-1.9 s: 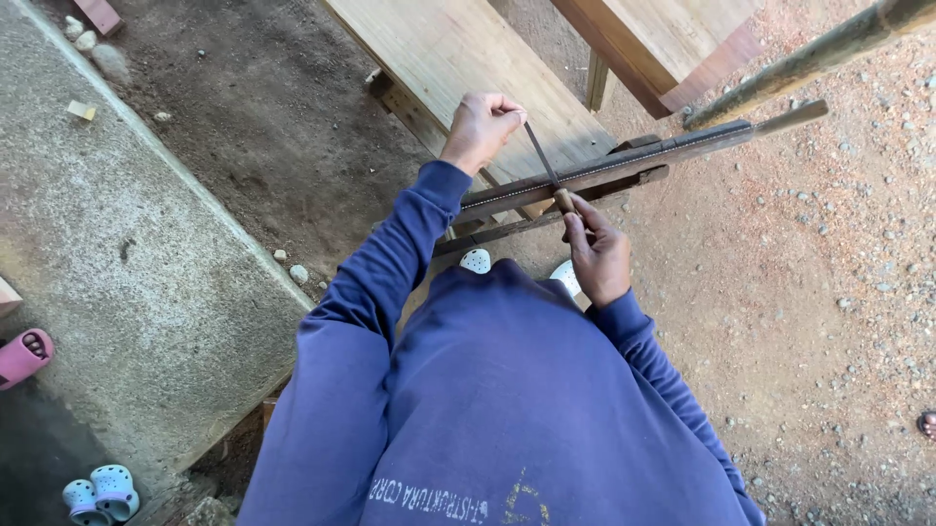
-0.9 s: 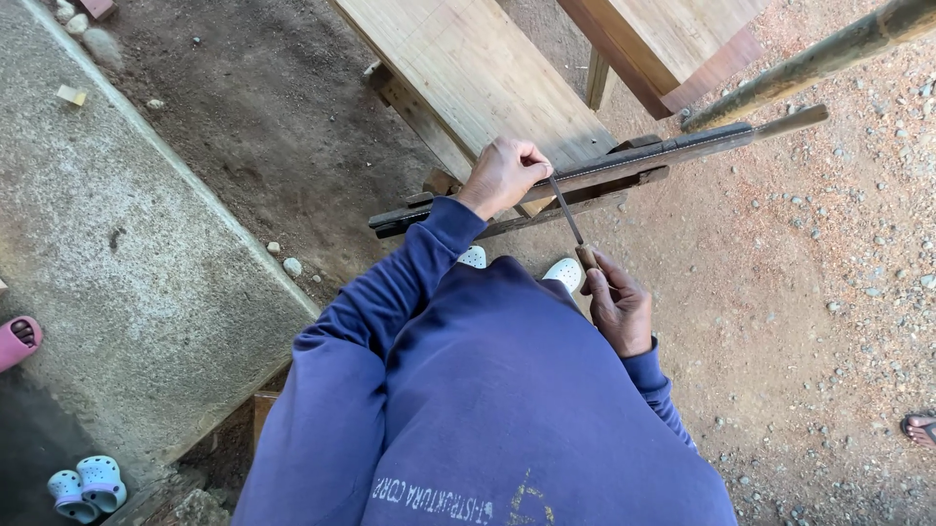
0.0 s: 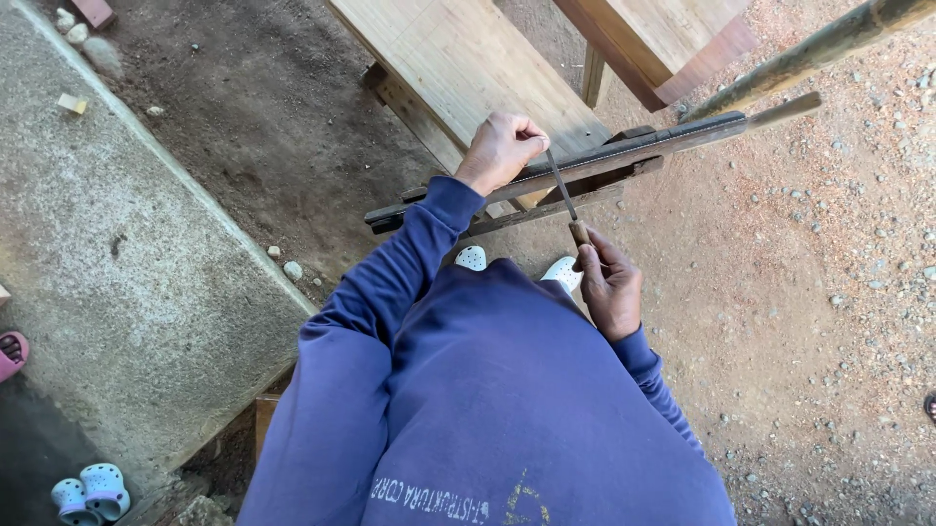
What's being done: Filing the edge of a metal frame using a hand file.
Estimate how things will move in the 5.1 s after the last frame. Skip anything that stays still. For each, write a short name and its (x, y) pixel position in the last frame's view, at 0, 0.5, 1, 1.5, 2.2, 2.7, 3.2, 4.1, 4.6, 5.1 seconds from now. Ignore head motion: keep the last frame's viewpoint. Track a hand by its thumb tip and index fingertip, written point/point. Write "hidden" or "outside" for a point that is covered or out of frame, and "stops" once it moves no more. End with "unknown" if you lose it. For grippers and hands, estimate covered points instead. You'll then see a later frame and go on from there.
hand file with wooden handle: (570, 207) (574, 222) (561, 193) (568, 200) (572, 211) (570, 217) (564, 186) (555, 180) (569, 199) (575, 216)
left hand: (546, 143)/(540, 145) (551, 160)/(544, 158) (536, 128)/(533, 134) (542, 132)/(536, 134) (547, 146)/(541, 149) (545, 155)/(538, 152) (536, 122)/(529, 120) (525, 116)/(519, 117) (543, 135)/(536, 135) (552, 152)/(542, 150)
right hand: (584, 249)/(583, 229) (591, 265)/(584, 246) (575, 232)/(573, 212) (583, 237)/(581, 218) (588, 250)/(579, 233) (586, 256)/(580, 238) (576, 225)/(580, 205) (570, 220)/(571, 198) (581, 241)/(583, 220) (589, 255)/(588, 236)

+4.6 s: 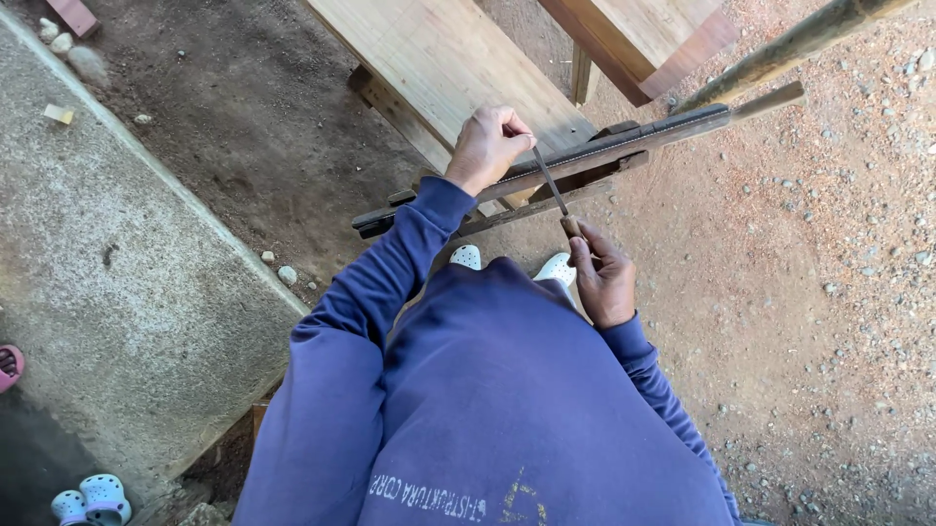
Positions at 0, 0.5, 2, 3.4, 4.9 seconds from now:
left hand: (532, 140)/(525, 140) (541, 155)/(532, 154) (521, 125)/(511, 125) (534, 141)/(528, 138) (522, 147)/(529, 150)
right hand: (574, 242)/(575, 222) (583, 256)/(580, 237) (568, 222)/(562, 206) (580, 235)/(574, 220) (576, 249)/(574, 233)

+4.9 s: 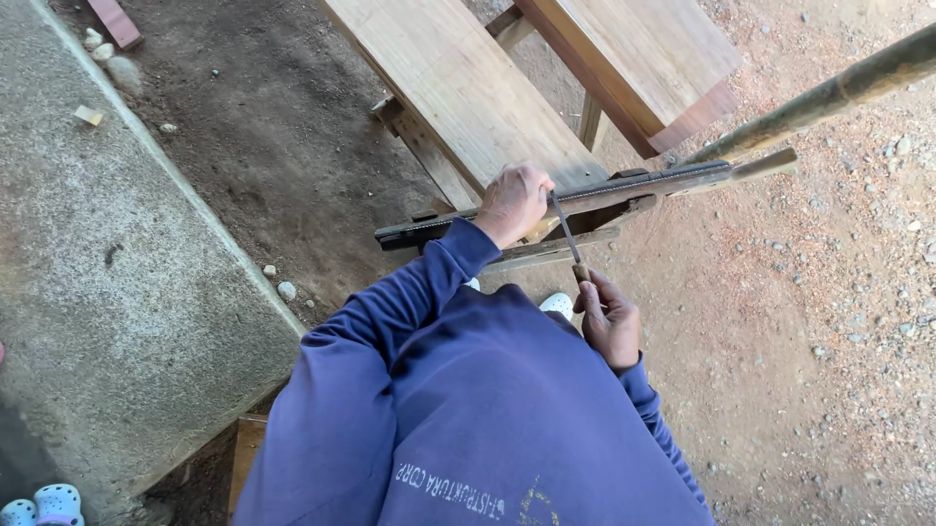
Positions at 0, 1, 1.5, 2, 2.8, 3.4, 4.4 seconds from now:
hand file with wooden handle: (575, 251) (564, 215) (568, 219) (567, 224) (562, 206) (573, 229) (570, 210)
left hand: (543, 186)/(549, 189) (531, 169)/(542, 155) (536, 174)/(545, 153) (532, 180)/(542, 160) (521, 165)/(532, 142) (532, 190)/(544, 167) (529, 170)/(539, 148)
right hand: (586, 287)/(584, 271) (575, 247)/(573, 231) (583, 257)/(575, 242) (576, 263)/(574, 246) (575, 241)/(573, 221) (586, 269)/(582, 249) (583, 249)/(579, 229)

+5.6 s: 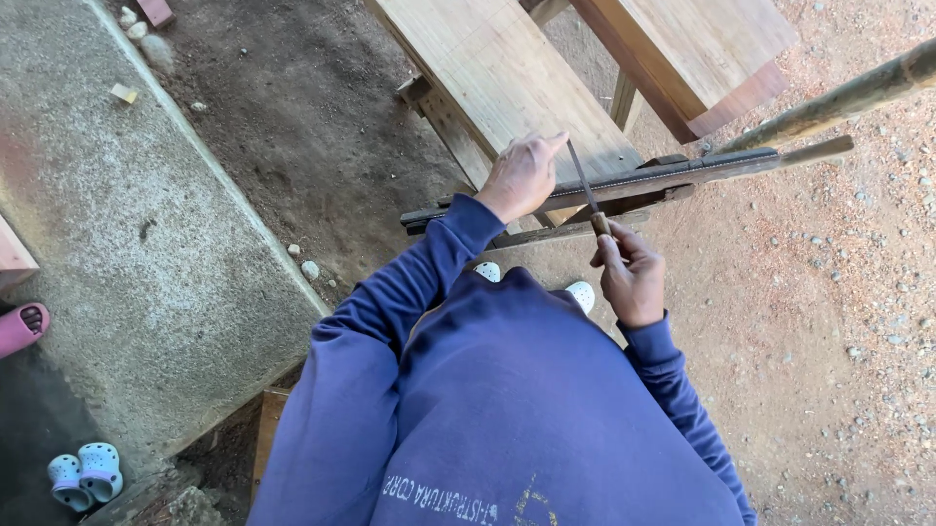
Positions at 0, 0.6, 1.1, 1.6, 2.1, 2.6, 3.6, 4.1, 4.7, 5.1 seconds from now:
hand file with wooden handle: (591, 197) (589, 212) (579, 189) (583, 208) (587, 221) (574, 192) (567, 214) (586, 226) (579, 207) (581, 200)
left hand: (549, 159)/(563, 132) (547, 177)/(564, 145) (538, 158)/(549, 122) (543, 172)/(558, 140) (544, 190)/(558, 150) (534, 159)/(548, 123) (527, 180)/(535, 145) (543, 196)/(558, 155) (539, 183)/(549, 138) (540, 171)/(552, 128)
right hand: (601, 239)/(598, 220) (600, 254)/(597, 236) (589, 226)/(591, 205) (594, 251)/(592, 232) (597, 262)/(596, 241) (582, 228)/(584, 207) (578, 259)/(585, 237) (593, 268)/(599, 247) (590, 249)/(591, 229) (588, 240)/(589, 220)

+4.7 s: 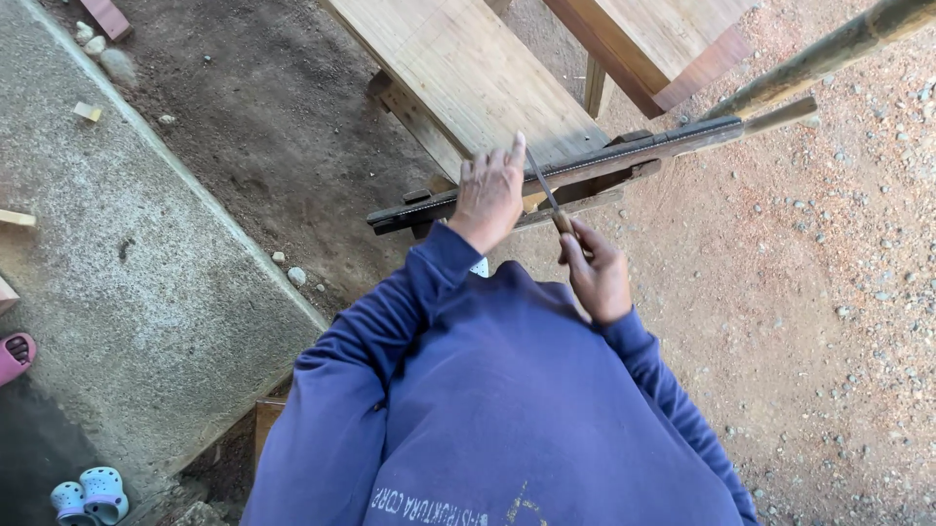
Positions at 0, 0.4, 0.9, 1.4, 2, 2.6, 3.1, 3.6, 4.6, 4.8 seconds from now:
hand file with wooden handle: (551, 199) (553, 192) (562, 214) (536, 180) (550, 198) (554, 213) (547, 181) (545, 200) stops
left hand: (509, 178)/(514, 130) (508, 165)/(516, 120) (517, 189)/(524, 145) (494, 155)/(499, 109) (508, 182)/(516, 127) (506, 195)/(517, 146) (497, 169)/(511, 111) (502, 184)/(507, 132) (509, 175)/(512, 131) (506, 177)/(509, 131)
right hand: (566, 240)/(565, 219) (563, 231)/(563, 210) (577, 254)/(573, 235) (544, 220)/(547, 195) (562, 241)/(559, 221) (567, 254)/(567, 232) (556, 221)/(556, 199) (558, 240)/(558, 221) (557, 239)/(559, 216) (559, 243)/(564, 221)

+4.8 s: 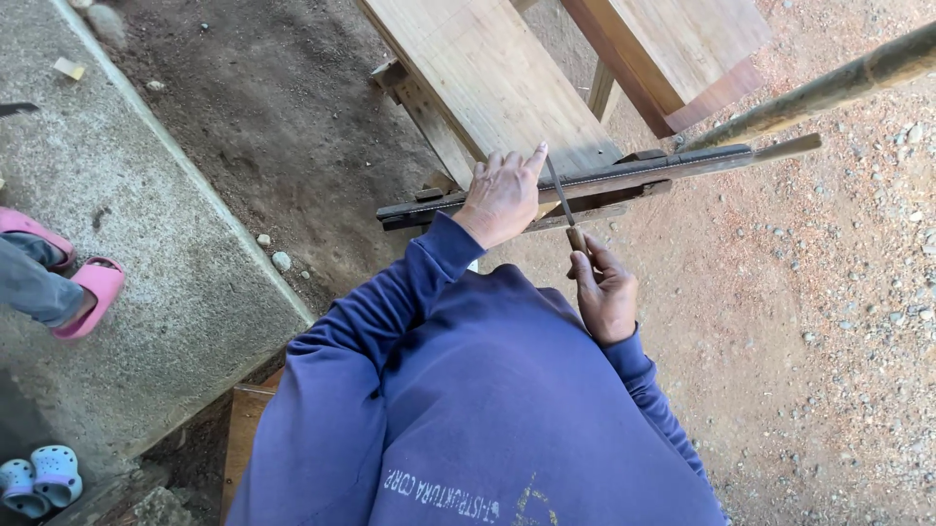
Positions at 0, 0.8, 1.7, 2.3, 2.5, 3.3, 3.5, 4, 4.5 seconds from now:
hand file with wooden handle: (567, 213) (554, 187) (570, 229) (560, 219) (564, 228) (554, 199) (554, 208) (563, 221) (553, 188)
left hand: (531, 186)/(538, 142) (516, 163)/(522, 118) (531, 208)/(543, 159) (527, 205)/(529, 151) (522, 209)/(532, 155) (514, 174)/(522, 127) (519, 185)/(531, 139) (524, 208)/(537, 151) (515, 165)/(520, 118)
right hand: (576, 257)/(583, 236) (563, 220)/(563, 203) (579, 270)/(577, 253) (569, 262)/(575, 241) (571, 270)/(580, 249) (564, 237)/(563, 219) (560, 249)/(563, 228) (571, 263)/(572, 247) (562, 225)/(564, 206)

